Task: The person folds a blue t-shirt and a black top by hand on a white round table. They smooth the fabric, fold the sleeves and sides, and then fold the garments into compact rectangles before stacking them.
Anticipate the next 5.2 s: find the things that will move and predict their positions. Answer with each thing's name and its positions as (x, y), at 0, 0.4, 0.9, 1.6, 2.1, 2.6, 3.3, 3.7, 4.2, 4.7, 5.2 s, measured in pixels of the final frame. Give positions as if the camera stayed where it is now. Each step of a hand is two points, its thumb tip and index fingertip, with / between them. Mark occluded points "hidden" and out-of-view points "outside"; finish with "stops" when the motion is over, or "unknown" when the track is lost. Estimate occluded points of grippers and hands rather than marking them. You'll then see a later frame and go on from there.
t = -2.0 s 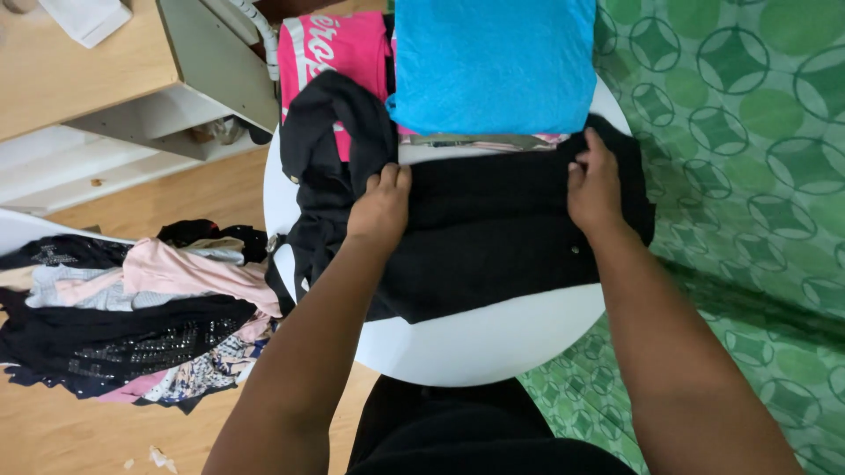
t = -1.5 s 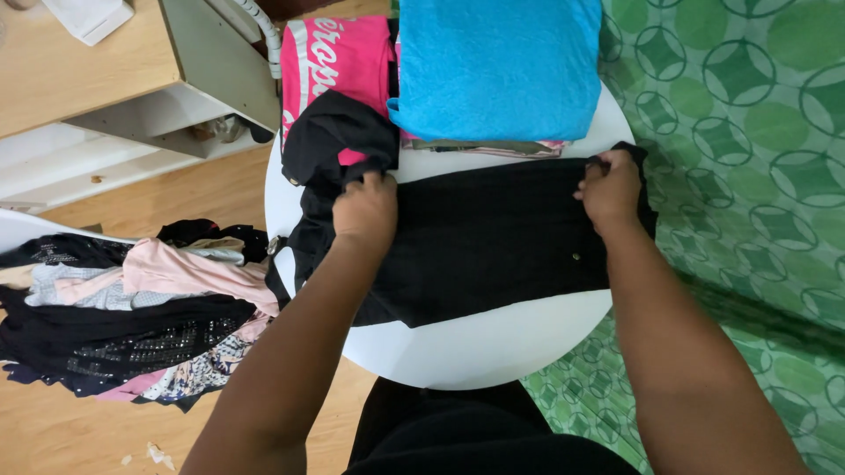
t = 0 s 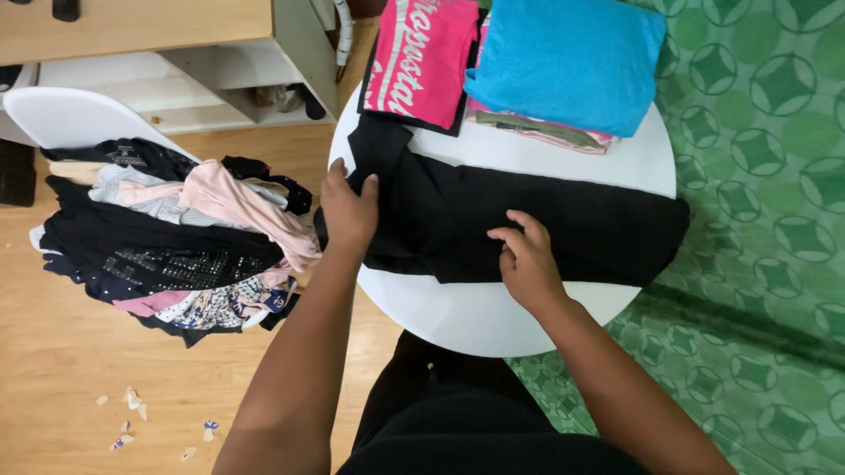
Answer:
black top with strap: (486, 222) (477, 217) (484, 220) (504, 230) (501, 231) (507, 227) (505, 226) (506, 229) (512, 211) (512, 190) (519, 214)
left hand: (372, 178)/(338, 159) (364, 168)/(359, 160) (444, 270)/(458, 236) (421, 233)/(425, 217) (425, 236)/(430, 207) (423, 251)/(429, 244) (426, 253)/(434, 245) (408, 204)/(406, 199) (444, 164)/(454, 136) (575, 259)/(624, 220) (420, 192)/(421, 184)
right hand: (507, 254)/(492, 238) (493, 243)/(483, 233) (533, 236)/(526, 213) (624, 269)/(617, 246) (569, 235)/(590, 208) (635, 259)/(642, 246) (569, 264)/(579, 250) (673, 273)/(683, 268) (695, 263)/(701, 252) (637, 263)/(636, 251) (714, 281)/(719, 274)

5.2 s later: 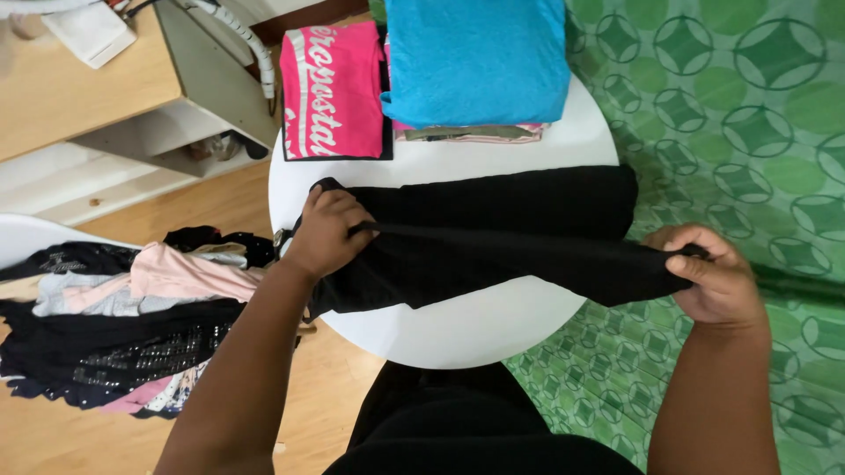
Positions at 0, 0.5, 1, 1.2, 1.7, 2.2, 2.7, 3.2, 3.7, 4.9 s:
black top with strap: (469, 237) (462, 239) (457, 236) (460, 236) (460, 234) (439, 230) (441, 237) (453, 235) (460, 241) (461, 239)
left hand: (367, 238)/(366, 229) (359, 242)/(353, 238) (339, 229)/(328, 235) (347, 227)/(332, 214) (393, 242)/(382, 209) (365, 247)/(351, 214) (372, 250)/(358, 218) (386, 254)/(363, 222) (388, 262)/(367, 236) (448, 289)/(434, 254)
right hand: (671, 261)/(674, 252) (592, 191)/(593, 185) (579, 169)/(593, 156) (570, 178)/(591, 152) (514, 215)/(527, 185) (500, 200)/(514, 169) (505, 201)/(517, 171) (530, 195)/(543, 164) (538, 199)/(550, 168) (575, 194)/(611, 167)

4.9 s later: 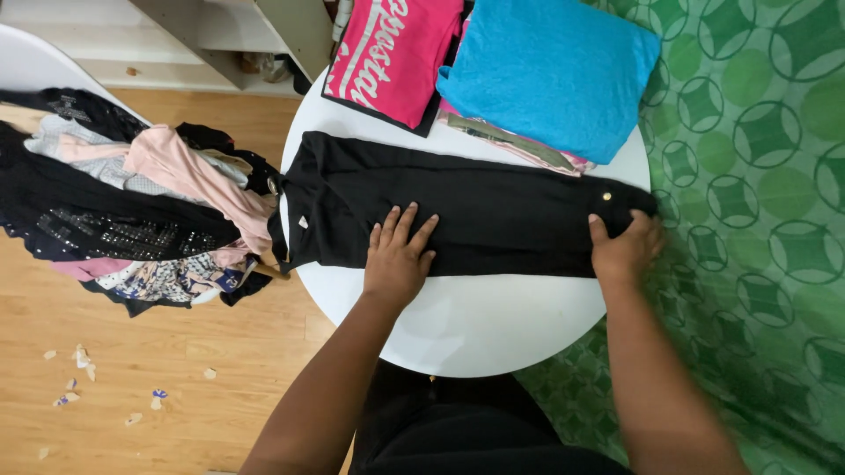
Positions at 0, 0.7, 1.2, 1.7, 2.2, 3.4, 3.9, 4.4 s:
black top with strap: (465, 215) (451, 212) (429, 203) (419, 194) (415, 188) (430, 207) (431, 201) (414, 201)
left hand: (432, 254)/(434, 215) (437, 251)/(440, 215) (431, 250)/(433, 220) (478, 236)/(439, 218) (475, 237)/(448, 201) (504, 253)/(489, 236) (499, 231)/(503, 203) (479, 230)/(473, 186)
right hand: (591, 220)/(635, 208) (549, 208)/(583, 181) (515, 225)/(506, 204) (479, 231)/(490, 190) (488, 227)/(499, 191) (503, 243)/(515, 205) (509, 234)/(528, 198) (486, 243)/(499, 207)

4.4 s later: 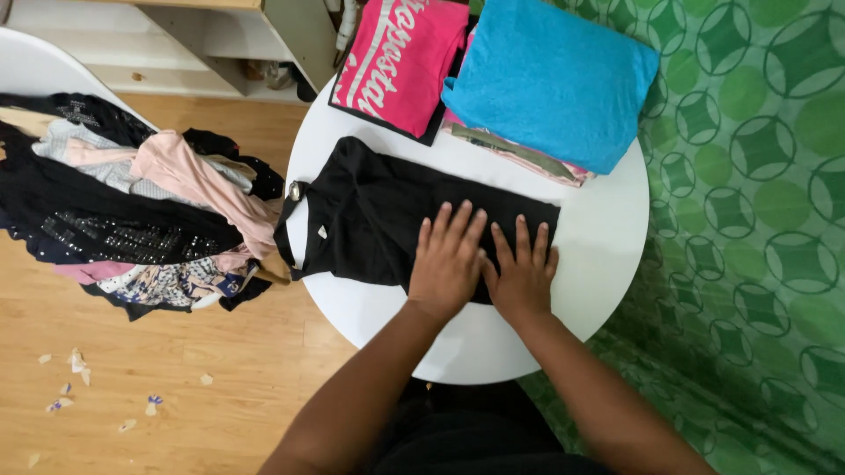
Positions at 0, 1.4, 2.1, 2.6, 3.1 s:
black top with strap: (412, 224) (405, 262) (400, 265) (397, 257) (403, 258)
left hand: (475, 253)/(469, 211) (391, 289)/(418, 286) (306, 294)/(303, 285) (283, 260)/(282, 251) (363, 251)/(360, 235)
right hand: (483, 265)/(495, 229) (436, 280)/(429, 263) (390, 270)/(380, 244) (363, 245)/(348, 237) (426, 263)/(407, 259)

